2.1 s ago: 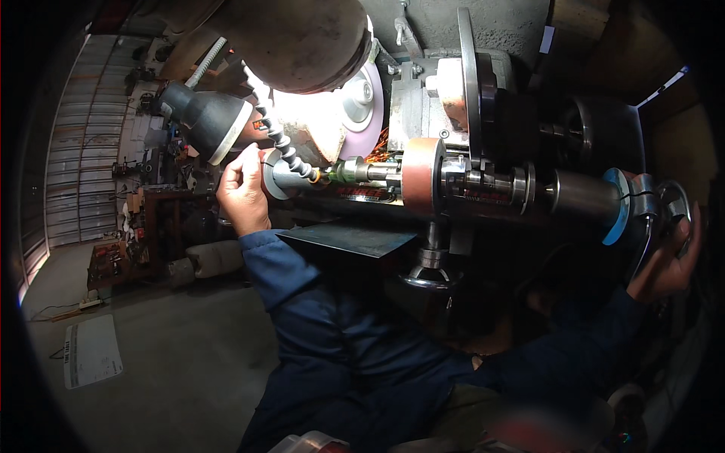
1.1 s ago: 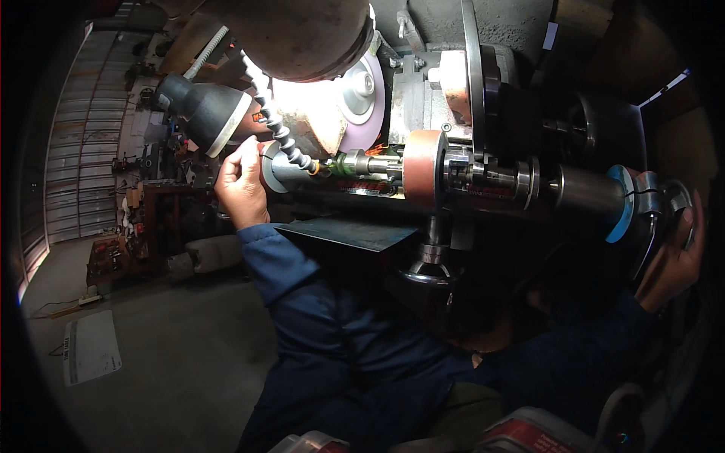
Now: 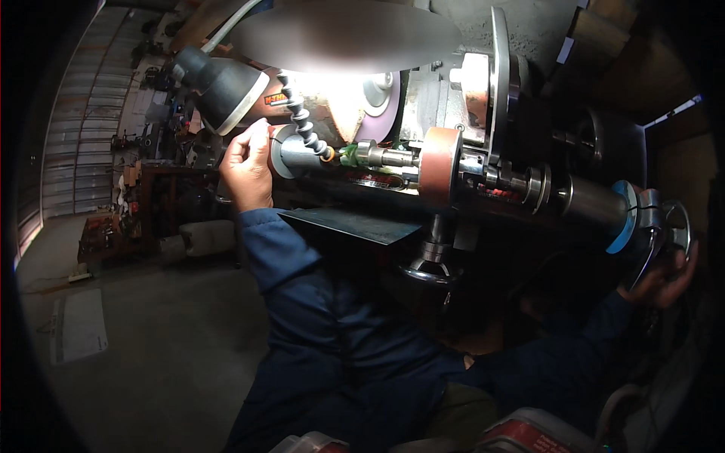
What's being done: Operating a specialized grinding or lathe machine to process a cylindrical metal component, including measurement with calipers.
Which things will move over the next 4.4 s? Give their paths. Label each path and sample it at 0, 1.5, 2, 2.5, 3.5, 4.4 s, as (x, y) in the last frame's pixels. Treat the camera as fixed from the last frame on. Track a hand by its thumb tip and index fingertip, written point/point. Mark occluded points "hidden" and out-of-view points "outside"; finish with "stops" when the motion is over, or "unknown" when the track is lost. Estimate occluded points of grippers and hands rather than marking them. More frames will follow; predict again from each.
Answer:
open-spoked steel spindle handwheel: (675, 236) (675, 226) (672, 212) (678, 230) (693, 216) (692, 233)
steel camshaft with reddish pulley: (439, 166) (454, 159) (459, 156) (459, 163) (542, 144) (503, 151)
left hand: (262, 130)/(262, 123) (279, 125)/(271, 120) (278, 130)/(270, 126) (280, 129)/(265, 125) (272, 128)/(265, 128) (271, 127)/(263, 126)
right hand: (682, 259)/(692, 244) (685, 203)/(687, 195) (684, 172)/(691, 163) (690, 214)/(693, 196) (671, 194)/(675, 197) (695, 200)/(694, 192)

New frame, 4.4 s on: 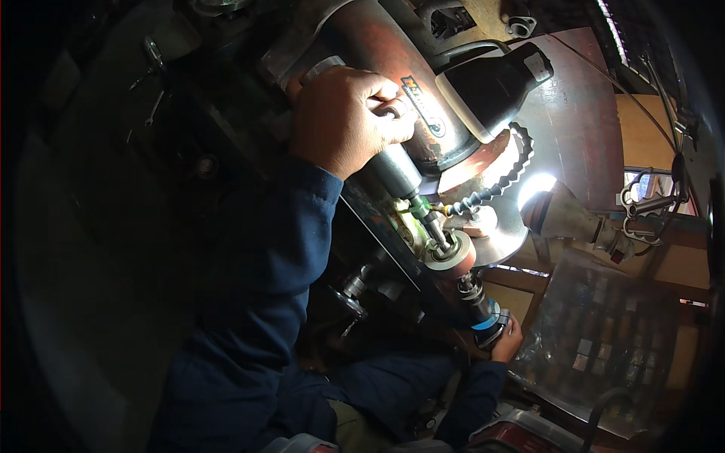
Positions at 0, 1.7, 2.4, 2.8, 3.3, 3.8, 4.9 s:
steel vernier caliper: hidden (449, 435) (437, 417) (459, 440) (518, 433) (521, 365) (530, 361)
steel camshaft with reddish pulley: (453, 255) (447, 274) stops
left hand: (402, 111)/(394, 97) (314, 36)/(324, 30) (361, 54)/(367, 44) (379, 84)/(387, 73) (351, 107)/(366, 91) (370, 132)/(365, 109) (374, 144)/(376, 112)
right hand: (510, 319)/(509, 316) (453, 364)/(458, 361) (418, 409)/(413, 410) (436, 430)/(431, 425) (508, 427)/(519, 423) (508, 372)/(511, 365) (510, 361)/(515, 344)

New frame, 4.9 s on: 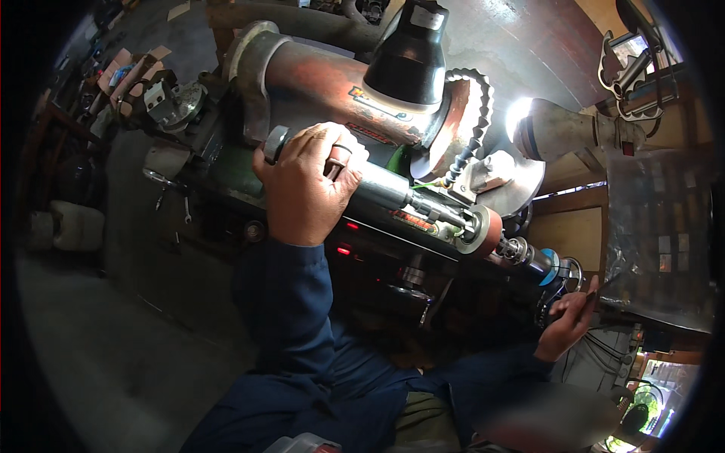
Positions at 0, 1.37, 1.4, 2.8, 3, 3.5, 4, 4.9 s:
steel vernier caliper: (600, 290) (431, 243) stops
left hand: (354, 163)/(340, 138) (362, 180)/(338, 141) (362, 180)/(338, 141) (352, 172)/(333, 143) (356, 174)/(335, 142) (356, 174)/(335, 143) (357, 173)/(333, 141) (355, 178)/(336, 144)
right hand: (582, 295)/(585, 275) (438, 284)/(404, 287) (438, 283)/(404, 288) (441, 280)/(407, 297) stops

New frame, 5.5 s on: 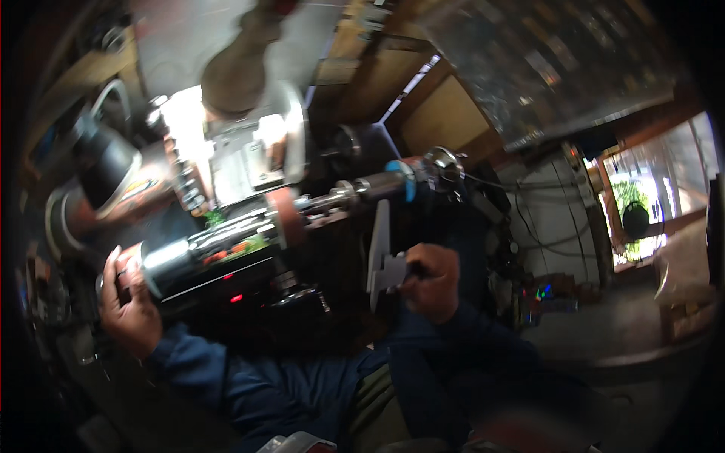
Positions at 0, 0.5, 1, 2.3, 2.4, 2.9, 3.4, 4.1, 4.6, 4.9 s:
steel vernier caliper: (385, 263) (534, 244) hidden hidden hidden hidden hidden hidden hidden hidden
open-spoked steel spindle handwheel: (446, 170) (446, 170) (446, 170) (446, 170) (446, 170) (446, 170) (446, 170) (438, 151) stops
steel camshaft with reddish pulley: (285, 217) (285, 217) (285, 217) (285, 217) (285, 217) (285, 217) (285, 217) (273, 196) (267, 201) (265, 199)
left hand: (128, 268)/(113, 255) (95, 260)/(91, 248) (89, 256)/(85, 236) (117, 230)/(113, 216) (117, 231)/(111, 216) (120, 229)/(115, 216) (120, 229)/(116, 217) (125, 213)/(116, 212) stops
right hand: (396, 275)/(404, 270) (527, 253)/(528, 253) (496, 254)/(496, 250) (303, 295)/(277, 281) (295, 300)/(278, 282) (282, 308)/(281, 291) (283, 306)/(285, 289) (441, 142)/(446, 125) (443, 148)/(443, 133) (443, 146)/(442, 132)

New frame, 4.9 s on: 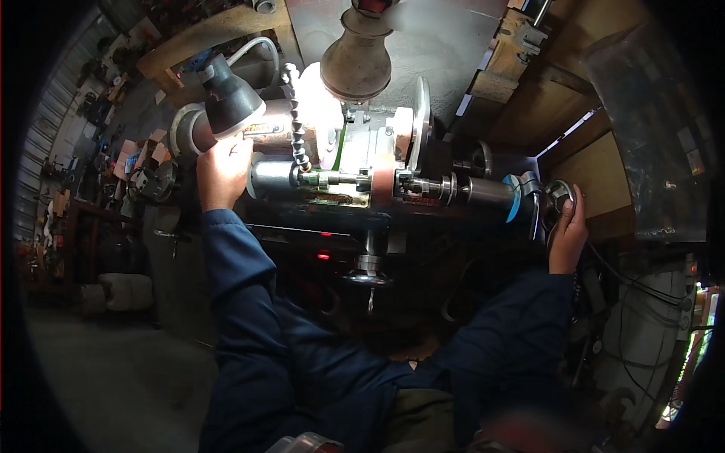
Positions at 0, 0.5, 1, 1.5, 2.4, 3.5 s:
steel camshaft with reddish pulley: (383, 182) (381, 184) (378, 181) (390, 182) (382, 185) (371, 194)
left hand: (247, 140)/(240, 138) (247, 141)/(240, 141) (241, 156)/(233, 150) (245, 158)/(233, 151) (240, 157)/(232, 151) (231, 162)/(226, 157)
right hand: (571, 200)/(576, 185) (571, 192)/(573, 180) (551, 171)/(557, 168) (565, 208)/(575, 199) (565, 217)/(580, 206) (572, 191)/(572, 184)

